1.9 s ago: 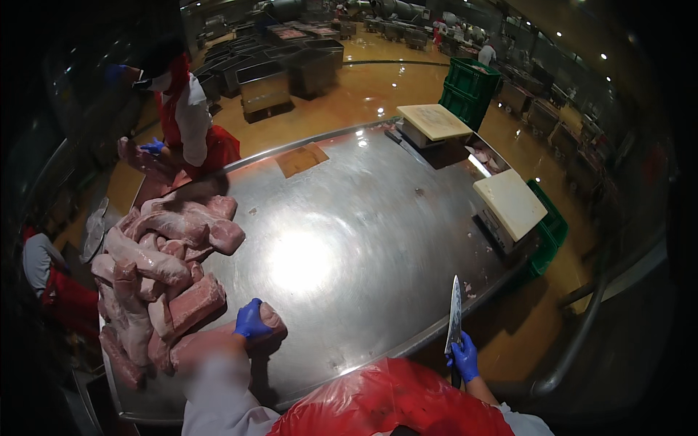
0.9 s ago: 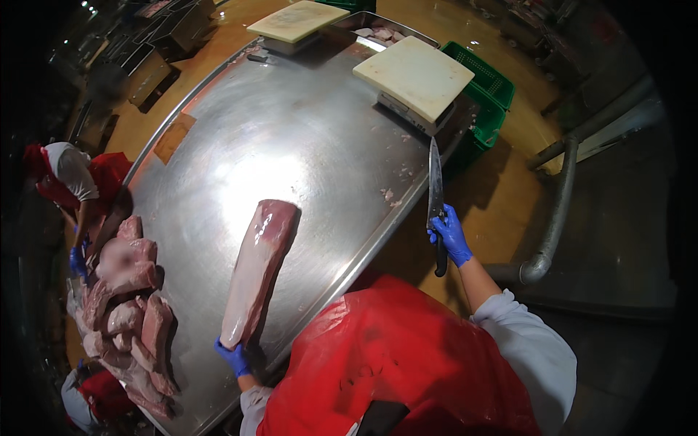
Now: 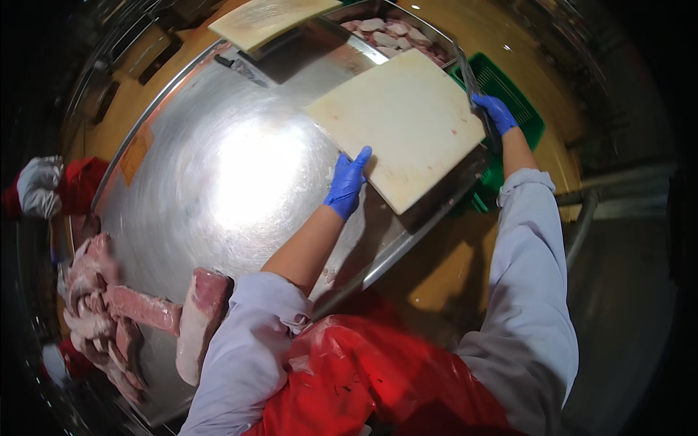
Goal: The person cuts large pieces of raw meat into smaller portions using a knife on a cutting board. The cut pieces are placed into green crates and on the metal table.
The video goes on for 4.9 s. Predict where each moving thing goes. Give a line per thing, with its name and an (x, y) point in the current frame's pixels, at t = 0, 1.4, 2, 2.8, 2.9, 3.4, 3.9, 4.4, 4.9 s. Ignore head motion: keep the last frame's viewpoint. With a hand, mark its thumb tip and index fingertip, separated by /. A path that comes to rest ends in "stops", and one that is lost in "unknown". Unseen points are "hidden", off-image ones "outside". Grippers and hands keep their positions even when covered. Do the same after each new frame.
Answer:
large black-handled knife: (476, 96) (306, 275) (337, 229) (335, 215) (342, 212) (335, 228) (317, 251) (287, 273) (287, 274)
white cutting board: (397, 126) (240, 303) (269, 286) (295, 252) (297, 252) (284, 264) (291, 254) stops
raw pork loin: (202, 324) (202, 324) (202, 324) (197, 333) (199, 330) (195, 358) (268, 262) (271, 249) (277, 245)
left hand: (371, 151)/(365, 149) (203, 355)/(208, 327) (242, 333)/(242, 311) (217, 313)/(187, 289) (218, 312)/(192, 291) (212, 357)/(182, 332) (252, 346)/(221, 317) (270, 301)/(236, 280) (264, 299)/(238, 283)
right hand: (471, 95)/(469, 101) (302, 284)/(310, 275) (338, 246)/(342, 211) (345, 231)/(351, 219) (353, 232)/(358, 220) (340, 243)/(342, 236) (323, 274)/(326, 265) (320, 293)/(318, 285) (306, 287)/(309, 281)

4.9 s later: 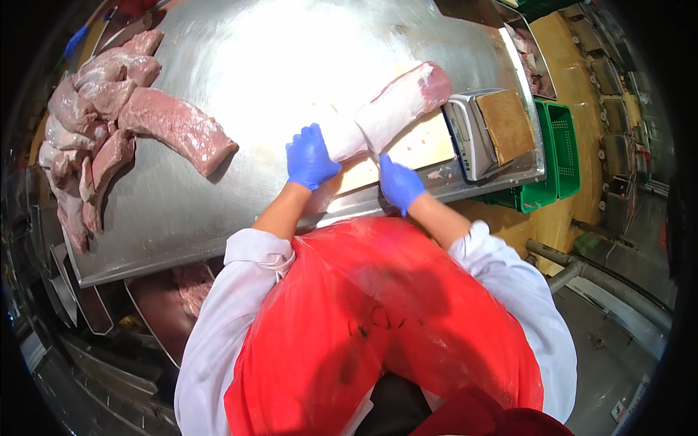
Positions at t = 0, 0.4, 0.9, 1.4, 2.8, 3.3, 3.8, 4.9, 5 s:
large black-handled knife: (371, 149) (435, 198) (441, 162) (392, 133) (463, 186) (432, 101) (351, 119) (254, 177) (256, 176)
white cutting board: (384, 140) (384, 140) (384, 140) (384, 140) (384, 140) (384, 140) (289, 146) (243, 166) (243, 166)
raw pork loin: (380, 118) (402, 100) (408, 98) (389, 112) (432, 25) stops
raw pork loin: (178, 124) (178, 124) (178, 124) (178, 124) (178, 124) (160, 126) (157, 143) (259, 132) (258, 134)
chunk of raw pork: hidden (326, 59) outside stops
left hand: (334, 161)/(315, 131) (349, 61)/(335, 64) (375, 131)/(365, 97) (361, 156)/(344, 126) (411, 114)/(403, 82) (220, 113)/(179, 110) (173, 155)/(157, 149) (230, 194)/(203, 166) (230, 195)/(204, 165)
right hand: (386, 170)/(387, 167) (447, 229)/(449, 222) (448, 191)/(451, 183) (414, 161)/(413, 156) (458, 212)/(458, 210) (434, 126)/(437, 105) (358, 147)/(363, 121) (288, 202)/(287, 194) (288, 207)/(288, 196)

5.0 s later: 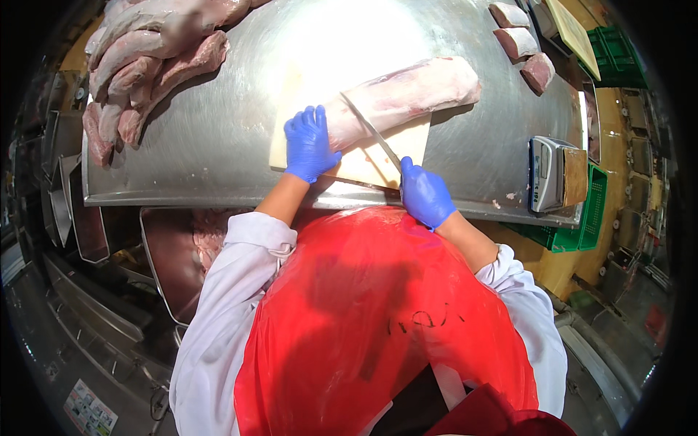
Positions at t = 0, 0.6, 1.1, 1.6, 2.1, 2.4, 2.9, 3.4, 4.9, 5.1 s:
large black-handled knife: (381, 140) (367, 132) (467, 194) (478, 178) (462, 172) (451, 152) (412, 119) (414, 119) (394, 113) (374, 90)
raw pork loin: (389, 100) (391, 101) (415, 98) (415, 94) (425, 90) (423, 89) (405, 90) (402, 89) stops
chunk of raw pork: hidden hidden (378, 16) (487, 21) stops
left hand: (335, 149)/(320, 107) (334, 143)/(315, 110) (384, 24)/(372, 22) (381, 96)/(365, 62) (380, 127)/(371, 76) (371, 116)/(369, 82) (362, 135)/(340, 91) (369, 129)/(352, 100) (364, 134)/(347, 104) (363, 132)/(348, 103)
right hand: (407, 181)/(408, 170) (381, 163)/(384, 160) (467, 227)/(469, 223) (469, 197)/(470, 199) (464, 185)/(457, 176) (451, 153)/(445, 147) (435, 157)/(437, 153) (440, 160)/(440, 155) (422, 148)/(425, 144) (390, 115)/(393, 113)

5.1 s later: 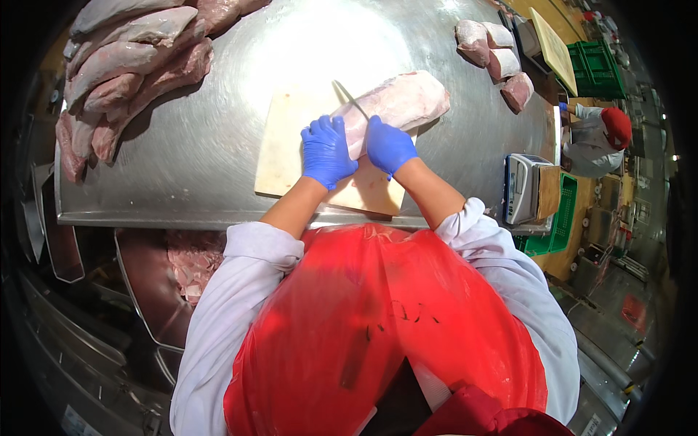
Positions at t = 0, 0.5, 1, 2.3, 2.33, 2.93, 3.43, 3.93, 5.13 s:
large black-handled knife: (363, 112) (417, 212) (462, 230) (420, 102) (414, 111) (378, 158) (374, 158) (385, 158) (492, 236)
raw pork loin: (387, 112) (403, 108) (412, 107) (363, 133) (358, 140) (369, 136) (373, 137) (486, 104) (486, 104)
raw pork loin: hidden hidden hidden hidden hidden (297, 5) (297, 5) (297, 5) outside
chunk of raw pork: hidden (303, 102) (440, 22) stops
chunk of raw pork: hidden hidden hidden hidden hidden hidden hidden (328, 123) (457, 56)
left hand: (350, 155)/(337, 125) (317, 102)/(318, 94) (391, 128)/(377, 84) (343, 146)/(317, 128) (332, 153)/(307, 133) (347, 172)/(335, 135) (347, 171)/(337, 136) (318, 124)/(310, 113) (315, 17)/outside
right hand: (378, 139)/(380, 136) (434, 242)/(436, 234) (459, 255)/(458, 254) (426, 123)/(423, 119) (423, 131)/(423, 125) (395, 198)/(399, 192) (382, 189)/(386, 184) (410, 197)/(411, 195) (483, 256)/(482, 256)

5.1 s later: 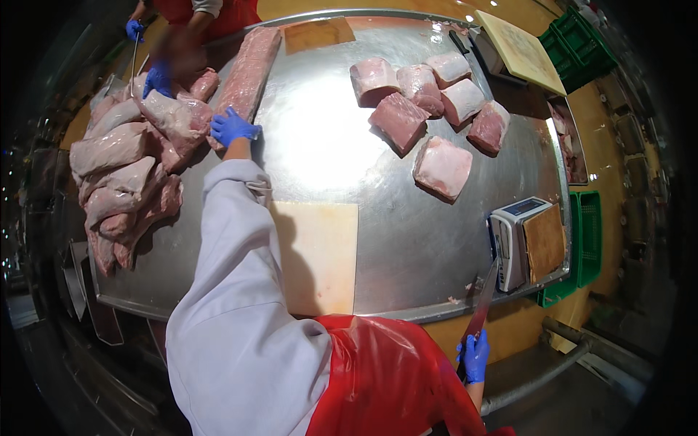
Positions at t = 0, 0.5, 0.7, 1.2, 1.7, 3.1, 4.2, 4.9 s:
large black-handled knife: (481, 311) (470, 310) (467, 306) (422, 265) (433, 268) (316, 262) (440, 312) (348, 253)
raw pork loin: (245, 82) (241, 100) (265, 126) (283, 252) (279, 251) (310, 246) (370, 215) (354, 219)
left hand: (255, 126)/(225, 107) (247, 129)/(238, 129) (271, 138)/(287, 140) (243, 300)/(249, 292) (300, 236)/(270, 202) (295, 271)/(280, 244) (343, 247)/(323, 193) (320, 266)/(297, 234)
right hand: (469, 335)/(470, 335) (460, 337)/(460, 335) (459, 331)/(459, 330) (426, 295)/(428, 289) (430, 297)/(432, 292) (335, 294)/(338, 285) (438, 338)/(441, 331) (379, 286)/(379, 277)

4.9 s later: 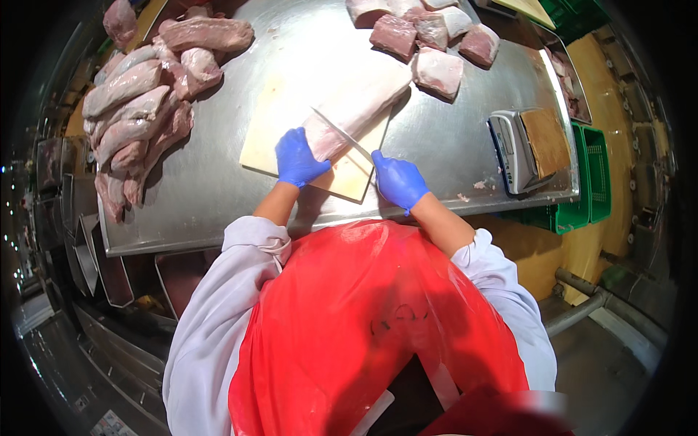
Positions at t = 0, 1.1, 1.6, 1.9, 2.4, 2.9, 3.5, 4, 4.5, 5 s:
large black-handled knife: (351, 140) (435, 198) (459, 198) (445, 159) (442, 159) (460, 177) (476, 203) (334, 131) (308, 115) (333, 129)
raw pork loin: (356, 109) (368, 95) (364, 74) (345, 88) (341, 81) (354, 77) (343, 76) (322, 124) (325, 115) (326, 116)
chunk of raw pork: hidden (341, 53) (429, 36) stops
left hand: (325, 161)/(303, 130) (335, 71)/(328, 61) (347, 82)/(325, 59) (342, 108)/(304, 78) (333, 88)/(307, 71) (363, 110)/(322, 81) (316, 95)/(307, 71) (310, 169)/(269, 139) (324, 153)/(294, 128) (320, 154)/(292, 133)
right hand: (384, 172)/(384, 164) (445, 230)/(448, 223) (456, 224)/(457, 225) (446, 186)/(446, 185) (440, 186)/(441, 183) (453, 201)/(453, 194) (466, 221)/(467, 215) (367, 156)/(366, 151) (331, 137)/(333, 133) (351, 152)/(355, 148)

